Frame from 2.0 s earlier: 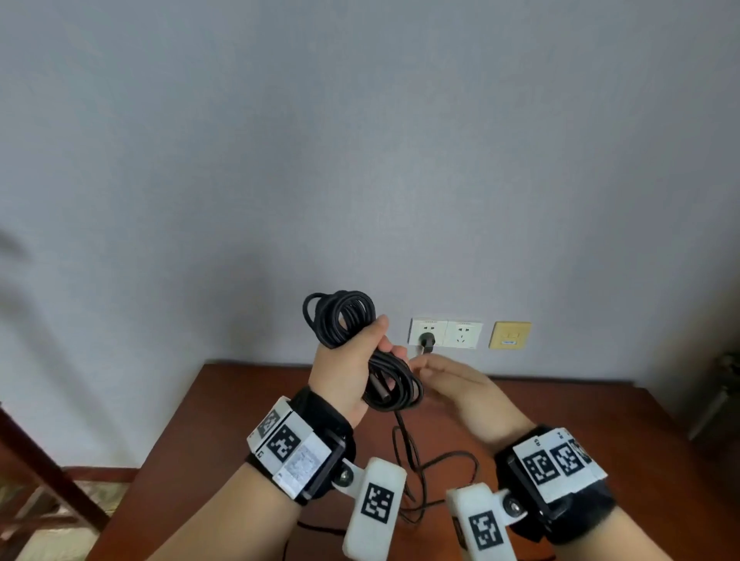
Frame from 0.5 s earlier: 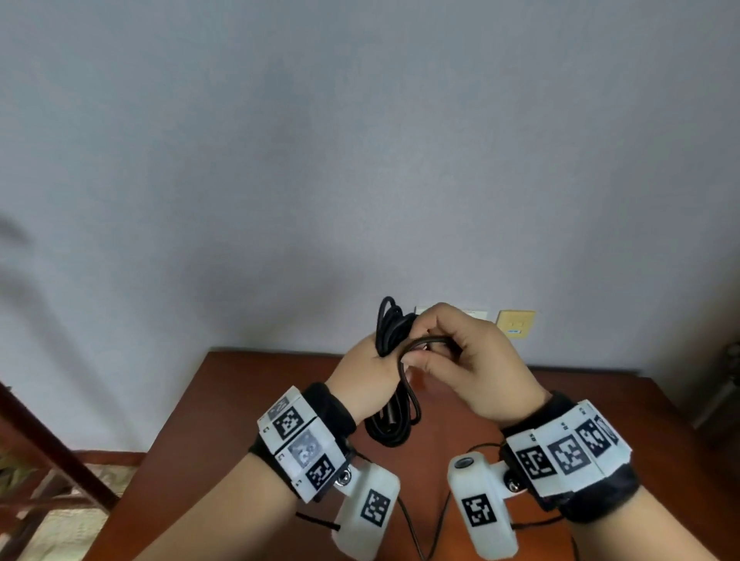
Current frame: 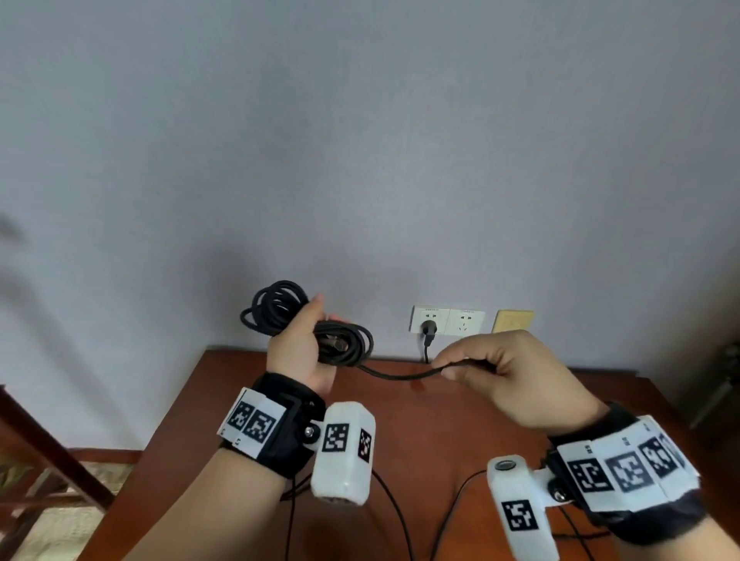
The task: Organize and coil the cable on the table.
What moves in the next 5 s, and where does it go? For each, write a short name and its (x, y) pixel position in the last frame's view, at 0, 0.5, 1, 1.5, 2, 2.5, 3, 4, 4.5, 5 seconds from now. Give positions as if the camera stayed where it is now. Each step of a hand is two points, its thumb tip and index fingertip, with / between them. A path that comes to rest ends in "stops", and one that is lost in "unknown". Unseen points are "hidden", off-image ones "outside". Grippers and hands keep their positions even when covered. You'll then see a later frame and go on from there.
black cable: (318, 330) (385, 357) (366, 339) (370, 347) (388, 366) (331, 320) (309, 298) (398, 361) (361, 340) (385, 353)
left hand: (327, 298)/(325, 312) (410, 317)/(412, 353) (394, 319)/(387, 332) (395, 322)/(398, 309) (423, 342)/(438, 330) (347, 284)/(342, 298) (330, 278)/(335, 295) (431, 395)/(434, 372) (381, 299)/(384, 321) (423, 335)/(421, 328)
right hand: (446, 369)/(430, 366) (394, 358)/(416, 346) (425, 339)/(422, 338) (446, 326)/(432, 356) (408, 353)/(410, 385) (417, 368)/(424, 389) (433, 374)/(430, 376) (405, 361)/(422, 340) (459, 318)/(442, 316) (410, 345)/(401, 348)

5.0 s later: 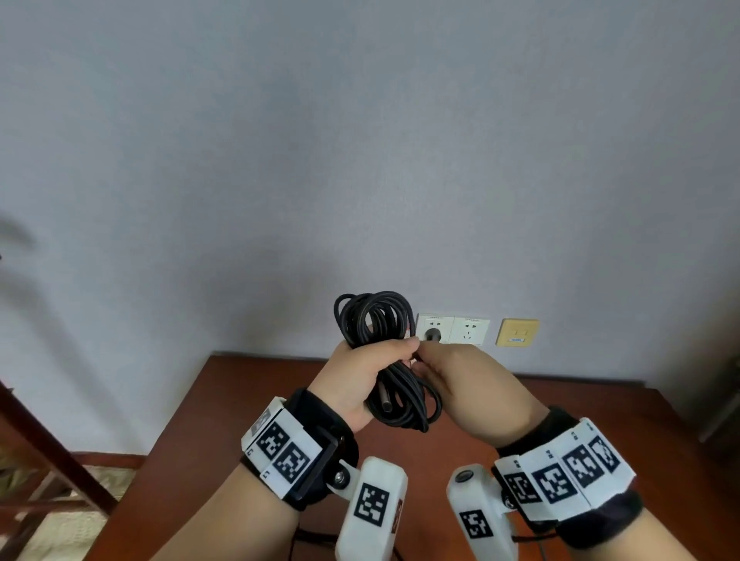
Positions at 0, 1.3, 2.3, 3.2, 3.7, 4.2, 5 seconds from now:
black cable: (388, 363) (318, 312) (375, 370) (388, 362) (380, 367) (329, 324) (370, 342)
left hand: (427, 346)/(424, 339) (340, 290)/(339, 300) (408, 391)/(395, 391) (420, 342)/(423, 337) (419, 350)/(432, 342) (345, 297)/(343, 305) (403, 328)/(390, 331)
right hand: (413, 355)/(405, 358) (426, 391)/(404, 390) (434, 378)/(439, 348) (405, 411)/(404, 435) (395, 366)/(409, 402) (417, 405)/(428, 419) (400, 381)/(398, 388)

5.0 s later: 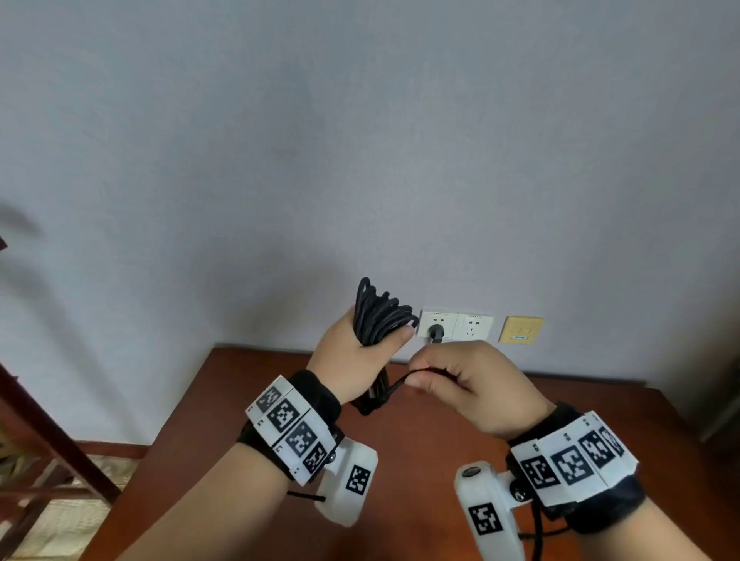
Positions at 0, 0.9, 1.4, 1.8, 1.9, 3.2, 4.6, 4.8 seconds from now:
black cable: (378, 335) (344, 339) (384, 356) (408, 369) (412, 368) (343, 336) (386, 372) (372, 364)
left hand: (411, 323)/(397, 325) (364, 328)/(358, 335) (414, 339)/(417, 329) (445, 373)/(446, 365) (446, 383)/(441, 372) (357, 305)/(358, 318) (418, 354)/(418, 348) (392, 333)/(397, 339)
right hand: (408, 375)/(405, 382) (433, 359)/(439, 328) (415, 370)/(415, 368) unknown

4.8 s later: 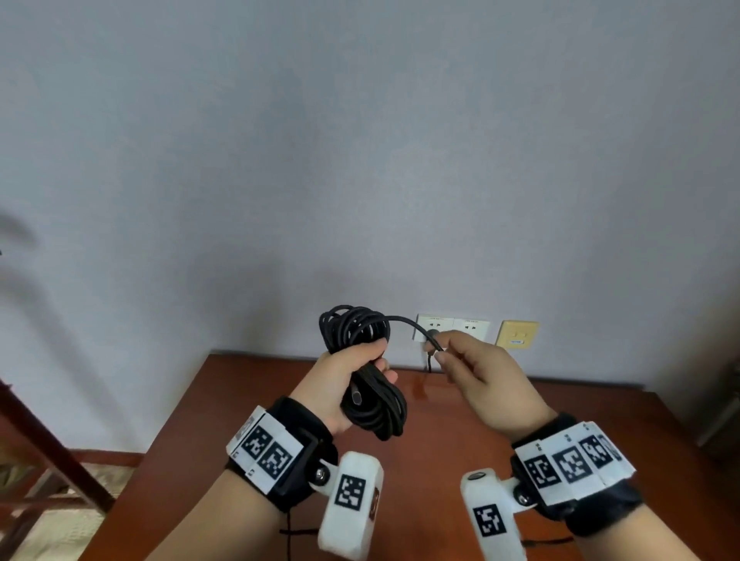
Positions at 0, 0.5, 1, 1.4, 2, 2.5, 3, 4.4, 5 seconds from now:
black cable: (365, 370) (381, 378) (347, 356) (364, 356) (418, 395) (388, 350) (409, 367) (407, 347) (385, 343)
left hand: (386, 339)/(390, 345) (418, 363)/(417, 354) (371, 337)/(369, 335) (373, 392)/(366, 331) (410, 424)/(412, 409) (411, 371)/(391, 310) (396, 393)/(400, 350) (398, 340)/(400, 334) (402, 322)/(386, 314)
right hand: (437, 352)/(430, 357) (407, 365)/(400, 370) (423, 379)/(438, 389) (428, 371)/(428, 383) (409, 347)/(424, 365) (399, 383)/(397, 398) (415, 415)/(407, 410) (433, 336)/(427, 338) (441, 328)/(420, 325)

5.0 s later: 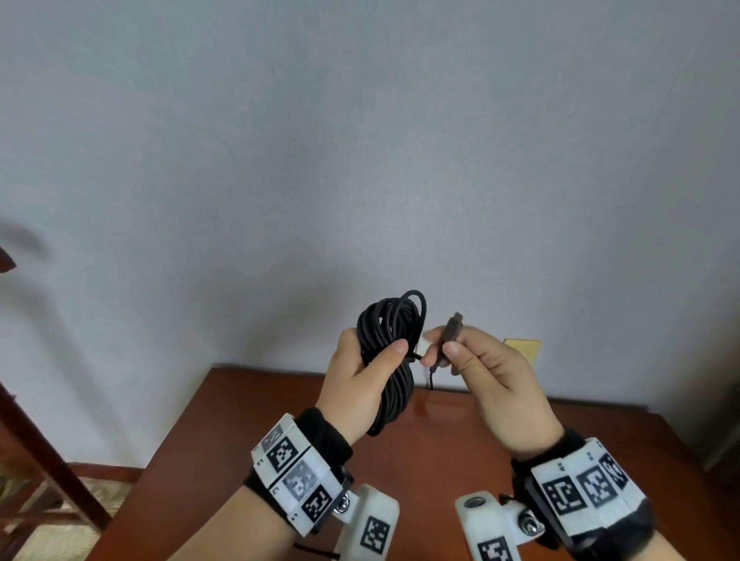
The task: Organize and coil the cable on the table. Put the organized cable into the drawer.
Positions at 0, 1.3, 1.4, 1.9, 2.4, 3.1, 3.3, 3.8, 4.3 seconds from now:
black cable: (388, 361) (408, 394) (394, 385) (384, 393) (378, 405) (389, 510) (381, 557) outside outside
left hand: (405, 340)/(390, 332) (436, 409)/(420, 364) (424, 393)/(408, 364) (406, 414)/(380, 379) (402, 386)/(367, 356) (361, 501)/(354, 471) (352, 549)/(346, 514) outside outside
right hand: (443, 347)/(422, 344) (411, 378)/(396, 369) (406, 366)/(394, 361) (383, 397)/(377, 371) (393, 471)/(383, 411) (395, 558)/(404, 482) outside/(395, 532) outside outside

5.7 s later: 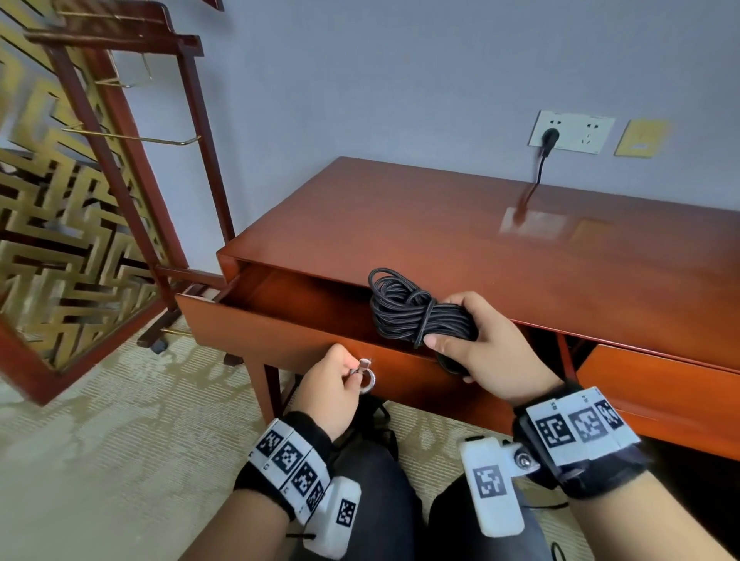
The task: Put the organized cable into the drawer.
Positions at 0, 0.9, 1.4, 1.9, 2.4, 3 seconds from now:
black cable: (423, 318) (447, 359) (457, 336) (457, 336) hidden hidden
wooden drawer with ring pull: (368, 361) (340, 379) (346, 372) (371, 333) (396, 320) (392, 320)
left hand: (356, 370)/(356, 369) (441, 412)/(422, 396) (442, 405)/(425, 383) (442, 349)/(437, 279) (450, 320)/(433, 290) (458, 321)/(435, 293)
right hand: (427, 334)/(439, 315) (457, 381)/(465, 349) (459, 379)/(472, 324) (461, 372)/(480, 288) (453, 330)/(474, 297) (461, 327)/(477, 298)

